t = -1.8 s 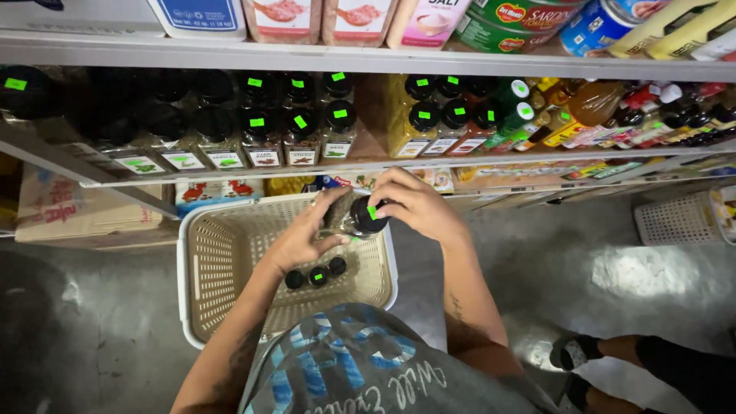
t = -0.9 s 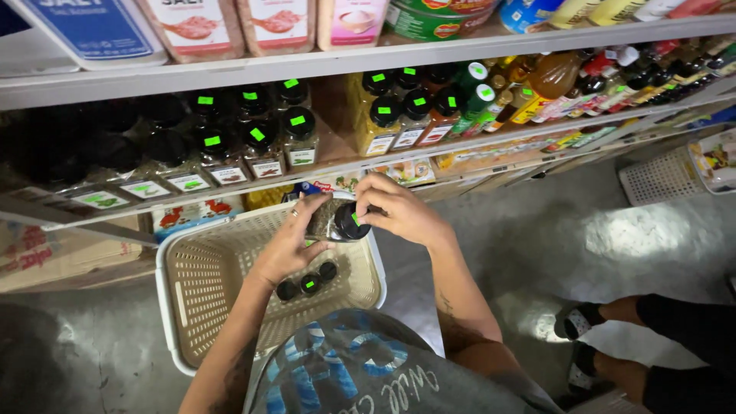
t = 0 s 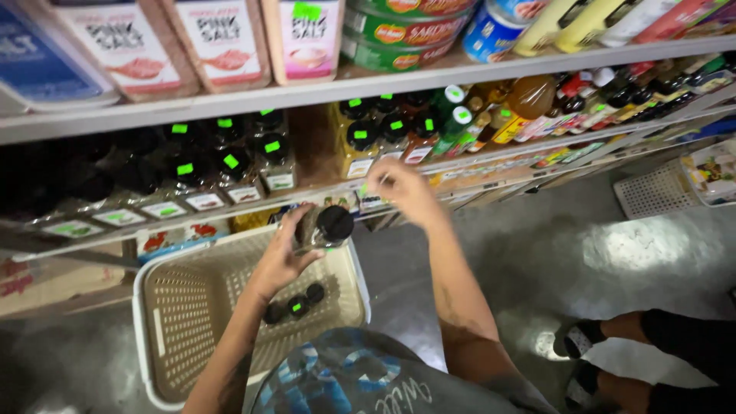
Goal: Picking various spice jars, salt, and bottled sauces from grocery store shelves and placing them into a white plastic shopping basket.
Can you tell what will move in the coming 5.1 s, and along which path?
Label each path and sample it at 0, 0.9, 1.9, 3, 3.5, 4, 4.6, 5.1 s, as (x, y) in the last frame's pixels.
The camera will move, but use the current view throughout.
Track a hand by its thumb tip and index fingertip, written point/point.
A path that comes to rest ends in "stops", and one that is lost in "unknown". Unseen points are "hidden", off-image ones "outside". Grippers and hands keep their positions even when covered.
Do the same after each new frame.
black-lidded dried herb jar: (325, 227) (311, 221) (262, 238) (286, 179) (275, 173) stops
herb jar with green sticker on lid: (275, 161) (275, 161) (272, 144) (258, 130) stops
left hand: (325, 256)/(311, 206) (313, 252)/(293, 203) (273, 266)/(242, 219) (284, 231)/(263, 198) (268, 222)/(249, 196) (234, 186)/(215, 161) (232, 187)/(219, 161) (289, 220)/(280, 193)
right hand: (371, 191)/(374, 186) (424, 71)/(427, 72) (274, 170)/(290, 117) (288, 200)/(304, 155) (277, 201)/(294, 152) (275, 200)/(292, 157) (279, 194)/(300, 157) (303, 145)/(293, 126)

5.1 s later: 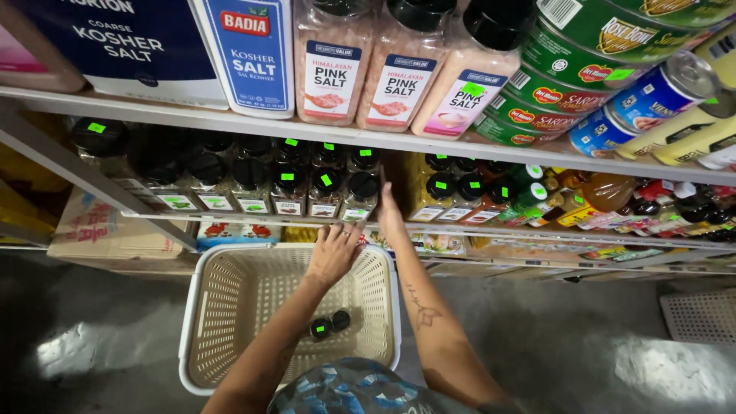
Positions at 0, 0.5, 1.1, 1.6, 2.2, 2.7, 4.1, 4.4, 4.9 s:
herb jar with green sticker on lid: (321, 328) (321, 328) (321, 328) (321, 328) (321, 328) (320, 344) (401, 211) (398, 182) (396, 173)
left hand: (362, 246)/(361, 220) (364, 245)/(365, 225) (361, 245)/(361, 223) (357, 249)/(354, 227) (345, 273)/(349, 256) (304, 361)/(305, 362) (389, 267)/(383, 254) (404, 244)/(390, 218) (408, 228)/(396, 199)
right hand: (391, 183)/(380, 166) (397, 170)/(381, 156) (391, 173)/(387, 159) (365, 225)/(380, 199) (386, 245)/(393, 228) (332, 351)/(321, 336) (406, 220)/(411, 181) (400, 184)/(406, 151) (401, 185)/(415, 157)

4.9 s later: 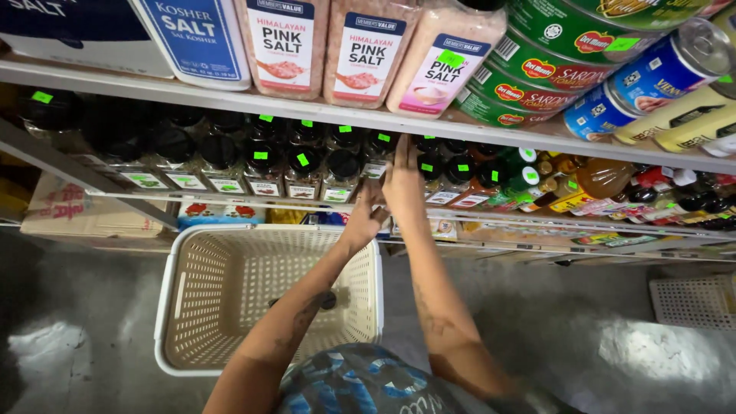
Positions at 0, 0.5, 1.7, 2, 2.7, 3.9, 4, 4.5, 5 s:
black-lidded dried herb jar: (328, 299) (328, 299) (320, 311) (314, 312) (334, 296) (211, 316) (226, 309) (318, 297) (351, 279)
black-lidded dried herb jar: (275, 304) (275, 304) (275, 304) (275, 304) (275, 304) (278, 293) (286, 287) (364, 247) (375, 228)
left hand: (389, 212)/(379, 181) (384, 206)/(368, 170) (276, 314)/(278, 316) (275, 317)/(272, 311) (336, 311)/(337, 274) (198, 303)/(217, 302) (216, 296)/(233, 301) (314, 290)/(326, 257) (353, 298)/(347, 251)
right hand: (385, 166)/(402, 137) (381, 177)/(396, 150) (320, 323)/(315, 298) (325, 307)/(325, 298) (351, 285)/(341, 255) (290, 281)/(287, 276) (300, 277)/(295, 267) (360, 260)/(372, 219) (372, 252)/(390, 204)

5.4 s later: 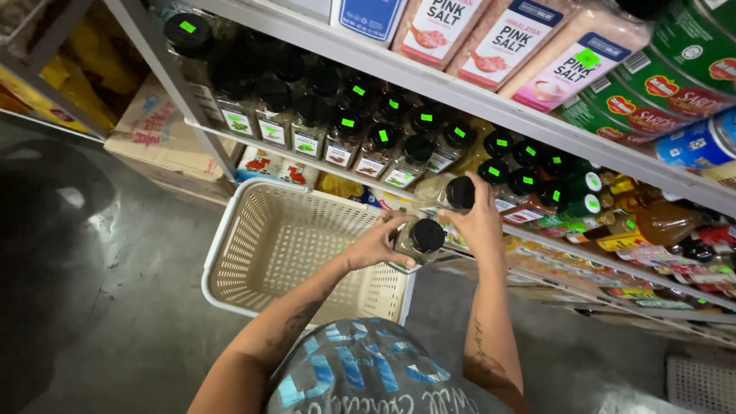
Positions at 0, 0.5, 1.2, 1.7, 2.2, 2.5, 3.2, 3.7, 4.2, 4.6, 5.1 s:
black-lidded dried herb jar: (416, 243) (417, 252) (419, 282) (423, 275) (424, 255) (430, 246) (427, 212) (437, 193) (450, 187) (447, 175) (447, 172)
black-lidded dried herb jar: (445, 192) (436, 207) (424, 223) (440, 215) (511, 186) (518, 166) (608, 135) stops
left hand: (413, 269)/(417, 218) (409, 281)/(421, 226) (405, 306)/(422, 255) (407, 300)/(426, 247) (416, 286)/(428, 233) (420, 277)/(430, 225) (426, 241)/(417, 190) (424, 216)/(412, 192) (429, 212)/(428, 183) (429, 206)/(424, 173) (437, 211)/(428, 178)
right hand: (439, 213)/(471, 173) (435, 225)/(463, 185) (413, 254)/(424, 210) (418, 246)/(429, 205) (439, 213)/(464, 171) (443, 183)/(470, 142) (473, 206)/(481, 179) (429, 215)/(462, 186) (436, 204)/(466, 185) (434, 194)/(465, 177) (436, 196)/(464, 179)

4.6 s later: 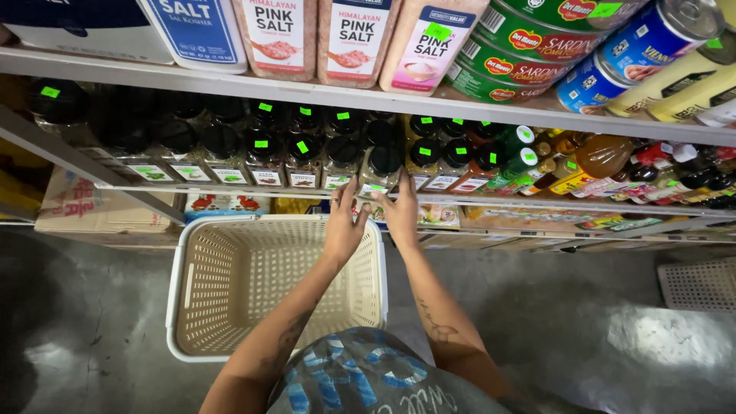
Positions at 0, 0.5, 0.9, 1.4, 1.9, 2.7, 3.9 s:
left hand: (368, 207)/(353, 177) (377, 209)/(358, 180) (370, 210)/(358, 183) (369, 210)/(359, 189) (374, 202)/(364, 182) (363, 201)/(371, 177) (331, 171)/(342, 143)
right hand: (373, 193)/(398, 167) (376, 193)/(398, 169) (373, 192)/(389, 176) (378, 194)/(385, 169) (357, 122)/(381, 94) (362, 70)/(378, 41) (378, 183)/(386, 150)

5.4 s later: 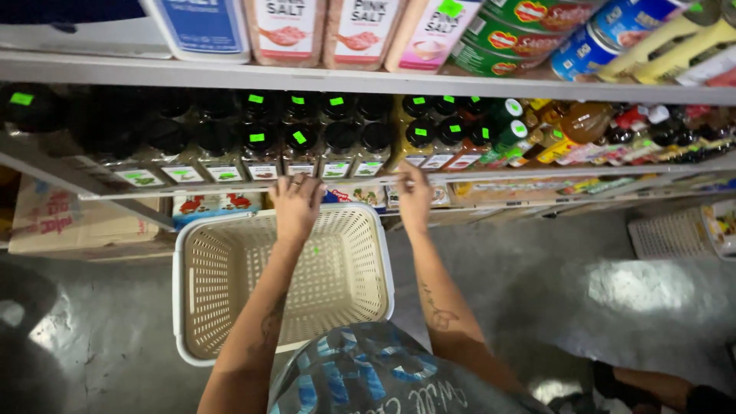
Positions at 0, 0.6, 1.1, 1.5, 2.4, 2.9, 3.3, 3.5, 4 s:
left hand: (323, 186)/(315, 181) (420, 158)/(416, 121) (381, 146)/(392, 118) (380, 146)/(391, 118) (395, 129)/(401, 101) (401, 113)/(396, 94) (408, 115)/(398, 95) (406, 116)/(396, 96) (422, 134)/(416, 105)
right hand: (397, 180)/(401, 161) (420, 157)/(424, 122) (411, 149)/(414, 117) (409, 152)/(412, 118) (402, 111)/(414, 73) (414, 87)/(409, 74) (427, 50)/(420, 40) (446, 42)/(428, 32) (443, 108)/(453, 90)

